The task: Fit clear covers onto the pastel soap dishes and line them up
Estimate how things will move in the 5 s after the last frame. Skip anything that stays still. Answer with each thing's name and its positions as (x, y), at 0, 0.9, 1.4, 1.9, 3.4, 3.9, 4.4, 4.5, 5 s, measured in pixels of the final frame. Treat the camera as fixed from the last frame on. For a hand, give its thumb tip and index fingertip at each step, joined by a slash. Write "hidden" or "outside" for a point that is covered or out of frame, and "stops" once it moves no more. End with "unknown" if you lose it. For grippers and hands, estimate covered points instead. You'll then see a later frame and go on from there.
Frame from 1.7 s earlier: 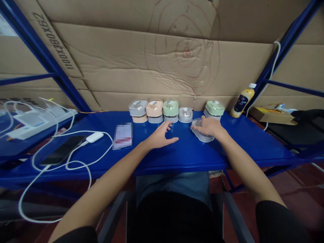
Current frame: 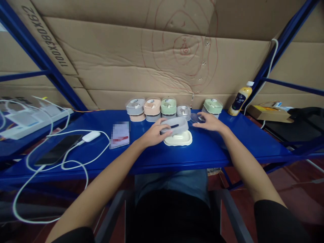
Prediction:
gray soap dish: (176, 126) (177, 135) (176, 135) (175, 136) (199, 128) (195, 113) stops
clear soap dish cover: (197, 118) (178, 132) (176, 131) (176, 133) (200, 125) (196, 110) stops
gray soap dish: (184, 113) (184, 113) (184, 113) (184, 113) (184, 113) (184, 113) (182, 117) (185, 123) (180, 130)
clear soap dish cover: (184, 109) (184, 109) (184, 109) (184, 109) (184, 109) (184, 109) (182, 113) (185, 119) (179, 126)
left hand: (172, 132)/(172, 132) (180, 145)/(174, 120) (179, 144)/(177, 124) (178, 146)/(177, 125) (174, 136)/(174, 128) (174, 137)/(174, 131) (174, 135)/(174, 129) (174, 134)/(173, 125) (172, 132)/(172, 123)
right hand: (192, 126)/(194, 115) (175, 144)/(173, 126) (174, 144)/(173, 124) (174, 147)/(174, 124) (204, 137)/(203, 120) (197, 118)/(201, 111) (181, 119)/(183, 113) (182, 116)/(186, 113) (175, 132)/(181, 121)

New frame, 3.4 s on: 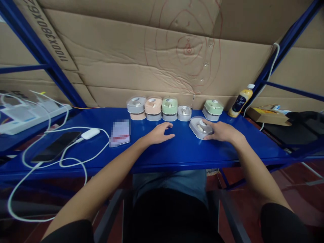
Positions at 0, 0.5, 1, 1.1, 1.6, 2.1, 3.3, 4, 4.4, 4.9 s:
gray soap dish: (200, 128) (197, 113) stops
clear soap dish cover: (201, 125) (197, 110) stops
gray soap dish: (184, 114) (184, 114) (183, 116) (186, 123) (182, 130) (178, 134) (178, 131) (179, 135) (179, 135) (174, 134)
clear soap dish cover: (184, 110) (184, 110) (183, 113) (186, 119) (180, 126) (178, 130) (194, 120) (180, 132) (179, 131) (174, 130)
left hand: (175, 136)/(174, 127) (175, 136)/(174, 131) (174, 134)/(174, 128) (175, 134)/(174, 125) (173, 132)/(173, 122) (176, 145)/(178, 119) (175, 137)/(176, 131) (178, 147)/(174, 117) (176, 144)/(177, 122) (170, 142)/(172, 121)
right hand: (204, 137)/(203, 121) (197, 118)/(202, 111) (182, 119)/(184, 113) (183, 116)/(187, 113) (176, 131)/(182, 120) (179, 143)/(172, 121) (193, 129)/(194, 117) (181, 145)/(173, 127) (183, 147)/(174, 125) (180, 146)/(174, 123)

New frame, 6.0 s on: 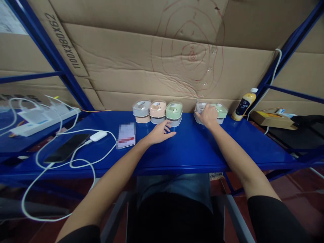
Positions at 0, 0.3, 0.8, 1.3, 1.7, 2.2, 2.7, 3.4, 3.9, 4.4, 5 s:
green soap dish: (174, 111) (174, 111) (178, 110) (179, 108) (188, 130) (181, 136) (184, 135) (172, 126) (184, 137) (181, 137) (190, 131)
clear soap dish cover: (174, 107) (174, 107) (177, 106) (179, 104) (188, 126) (182, 132) (195, 119) (196, 124) (194, 121) (182, 132) (190, 127)
cream soap dish base: hidden hidden hidden hidden (195, 139) (190, 145) (189, 143) (189, 143) (189, 143) hidden hidden
left hand: (176, 134)/(173, 124) (175, 134)/(173, 125) (182, 119)/(177, 105) (181, 117)/(181, 106) (186, 140)/(190, 127) (178, 147)/(178, 121) (180, 143)/(182, 137) (169, 132)/(168, 131) (182, 147)/(180, 124) (181, 146)/(177, 121) (181, 137)/(181, 134)
right hand: (196, 112)/(209, 106) (197, 113)/(209, 105) (200, 106)/(209, 106) (202, 107)/(207, 107) (189, 134)/(184, 113) (180, 145)/(176, 126) (192, 121)/(195, 122) (193, 129)/(195, 124) (190, 130)/(191, 118) (178, 146)/(178, 126) (191, 139)/(193, 125)

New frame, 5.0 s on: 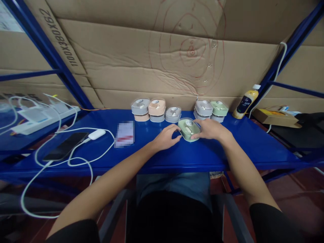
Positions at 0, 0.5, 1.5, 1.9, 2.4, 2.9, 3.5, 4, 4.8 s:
green soap dish: (189, 130) (189, 119) (187, 114) stops
clear soap dish cover: (189, 126) (189, 115) (187, 110) stops
gray soap dish: (173, 115) (174, 115) (180, 132) (182, 135) (180, 128) (167, 121) (184, 135) (185, 137) (182, 134)
clear soap dish cover: (173, 111) (174, 111) (181, 128) (184, 127) (198, 115) (200, 119) (196, 116) (189, 125) (183, 130)
left hand: (179, 136)/(180, 133) (177, 128)/(179, 118) (180, 143)/(181, 120) (178, 145)/(180, 118) (176, 132)/(177, 132) (167, 125)/(164, 127) (178, 144)/(181, 128) (181, 147)/(180, 122) (180, 143)/(179, 124)
right hand: (191, 137)/(192, 123) (189, 125)/(192, 123) (181, 136)/(178, 119) (182, 136)/(181, 121) (193, 118)/(194, 113) (192, 121)/(194, 118) (191, 122)/(192, 112) (185, 137)/(183, 120) (182, 144)/(178, 124)

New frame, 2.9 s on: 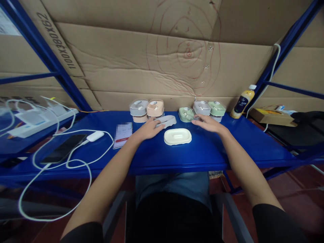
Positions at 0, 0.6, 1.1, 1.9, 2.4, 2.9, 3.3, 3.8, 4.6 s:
gray soap dish: (166, 122) (182, 135) (183, 137) (180, 135) (179, 130) (176, 126) (175, 126) (182, 107) (183, 109)
clear soap dish cover: (198, 119) (194, 116) (186, 125) (181, 131) (179, 127) (176, 123) (175, 123) (182, 102) (184, 105)
left hand: (165, 125)/(163, 128) (177, 145)/(180, 129) (180, 147)/(178, 122) (179, 144)/(178, 124) (170, 130)/(169, 124) (175, 132)/(170, 123) (170, 122)/(168, 126) (167, 122)/(166, 126) (170, 126)/(169, 128)
right hand: (191, 121)/(192, 118) (189, 122)/(190, 113) (184, 137)/(181, 121) (181, 144)/(176, 124) (184, 141)/(180, 121) (176, 137)/(180, 118) (174, 135)/(177, 120) (178, 111)/(187, 101) (180, 107)/(190, 104)

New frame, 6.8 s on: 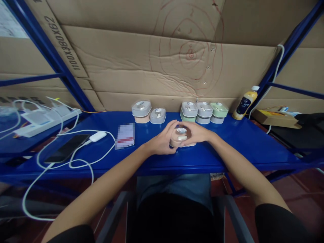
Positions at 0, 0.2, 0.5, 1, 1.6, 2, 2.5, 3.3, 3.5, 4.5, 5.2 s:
peach soap dish: (180, 136) (181, 138) (181, 136) (170, 125) (182, 136) (183, 137) (184, 139) (181, 138) (180, 138) (173, 124) (173, 117)
clear soap dish cover: (181, 132) (180, 133) (201, 121) (199, 127) (202, 120) (199, 120) (187, 130) (182, 134) (181, 134) (173, 121) (173, 113)
left hand: (176, 149)/(180, 122) (179, 149)/(177, 120) (178, 145)/(182, 133) (168, 129)/(168, 130) (178, 142)/(180, 136) (177, 147)/(182, 135) (182, 152)/(178, 123) (181, 151)/(178, 126) (181, 151)/(177, 126) (174, 132)/(167, 123) (170, 125)/(165, 111)
right hand: (180, 145)/(174, 125) (177, 144)/(173, 126) (193, 124)/(192, 118) (197, 134)/(196, 125) (194, 126)/(196, 116) (191, 127)/(192, 115) (184, 142)/(180, 124) (179, 146)/(175, 127) (178, 147)/(174, 129) (197, 113)/(189, 118) (194, 114)/(190, 122)

